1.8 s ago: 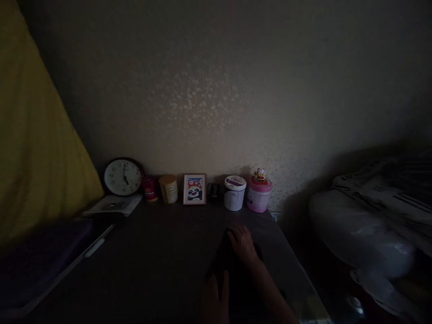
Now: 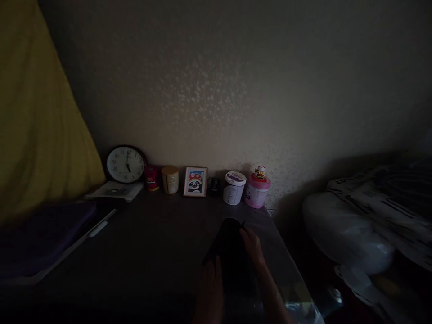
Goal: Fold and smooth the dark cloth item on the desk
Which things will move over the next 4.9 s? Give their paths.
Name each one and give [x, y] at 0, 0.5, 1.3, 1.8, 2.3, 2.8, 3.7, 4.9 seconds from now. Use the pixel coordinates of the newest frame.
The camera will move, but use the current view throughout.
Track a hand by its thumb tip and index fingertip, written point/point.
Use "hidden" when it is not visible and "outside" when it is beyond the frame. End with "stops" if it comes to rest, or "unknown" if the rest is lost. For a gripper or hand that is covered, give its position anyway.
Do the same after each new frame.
left hand: [212, 281]/[217, 260] [214, 285]/[218, 269] [211, 289]/[215, 258] [209, 287]/[212, 263] [212, 290]/[213, 263] [214, 288]/[213, 262] [215, 289]/[212, 260] [214, 284]/[210, 260]
right hand: [241, 229]/[239, 228] [225, 229]/[225, 225] [222, 248]/[215, 246] [231, 221]/[227, 218] [234, 229]/[230, 223] [256, 247]/[251, 248] [240, 229]/[238, 230] [214, 239]/[211, 242]

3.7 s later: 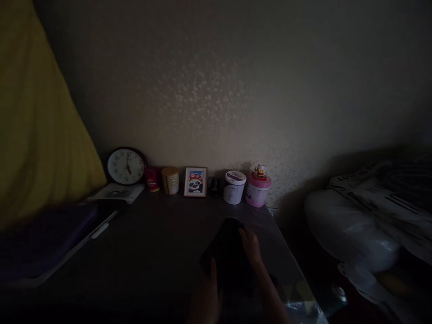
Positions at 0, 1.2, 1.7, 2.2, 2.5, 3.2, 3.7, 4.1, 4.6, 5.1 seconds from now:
left hand: [216, 289]/[212, 260] [215, 284]/[211, 260] [213, 283]/[222, 258] [211, 281]/[221, 260] [210, 283]/[220, 259] [210, 280]/[219, 260] [210, 280]/[220, 260] [210, 280]/[221, 260] [211, 281]/[220, 259] [210, 288]/[216, 260]
right hand: [241, 229]/[238, 229] [215, 239]/[211, 241] [226, 251]/[220, 246] [236, 222]/[232, 217] [232, 235]/[227, 228] [237, 221]/[234, 219] [236, 218]/[234, 220] [233, 217]/[232, 221] [225, 234]/[220, 230] [256, 246]/[252, 245]

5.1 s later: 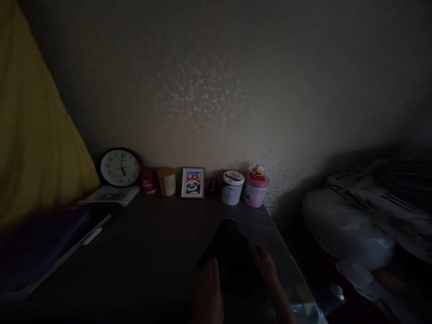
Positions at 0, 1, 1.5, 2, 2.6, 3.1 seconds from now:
left hand: [210, 292]/[215, 263] [210, 298]/[213, 260] [213, 290]/[213, 260] [221, 285]/[214, 270] [212, 290]/[214, 256] [207, 295]/[209, 261]
right hand: [255, 248]/[251, 246] [243, 246]/[240, 244] [227, 235]/[228, 230] [218, 235]/[220, 229] [215, 242]/[209, 241] [223, 230]/[218, 224]

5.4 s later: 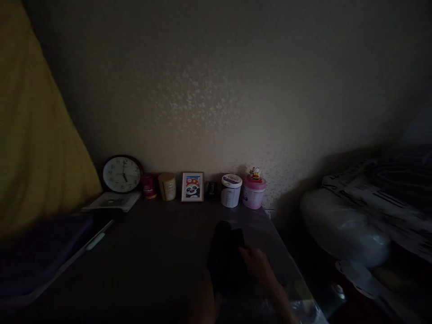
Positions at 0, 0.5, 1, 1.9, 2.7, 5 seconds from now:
left hand: [216, 285]/[209, 275] [217, 283]/[210, 274] [216, 283]/[210, 274] [205, 290]/[215, 266] [208, 296]/[215, 263] [220, 283]/[215, 272]
right hand: [242, 249]/[241, 247] [219, 241]/[219, 236] [212, 244]/[212, 246] [215, 253]/[207, 253] [249, 241]/[245, 245] [212, 261]/[203, 260]

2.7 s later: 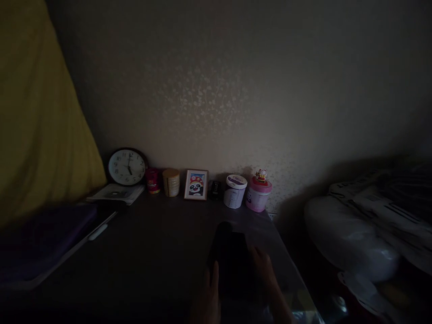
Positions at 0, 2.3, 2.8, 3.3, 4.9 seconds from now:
left hand: [208, 297]/[217, 264] [221, 285]/[216, 274] [219, 289]/[214, 275] [211, 296]/[213, 269] unknown
right hand: [252, 245]/[248, 248] [214, 262]/[205, 260] [222, 226]/[218, 223] [248, 246]/[244, 249] [215, 265]/[210, 265]

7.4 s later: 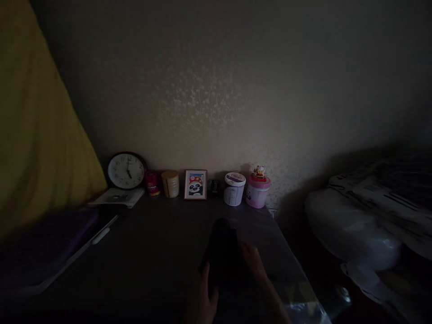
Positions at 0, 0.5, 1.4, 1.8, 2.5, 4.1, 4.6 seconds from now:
black folding umbrella: [223, 255] [222, 254] [216, 251] [219, 253] [219, 253] hidden [227, 265]

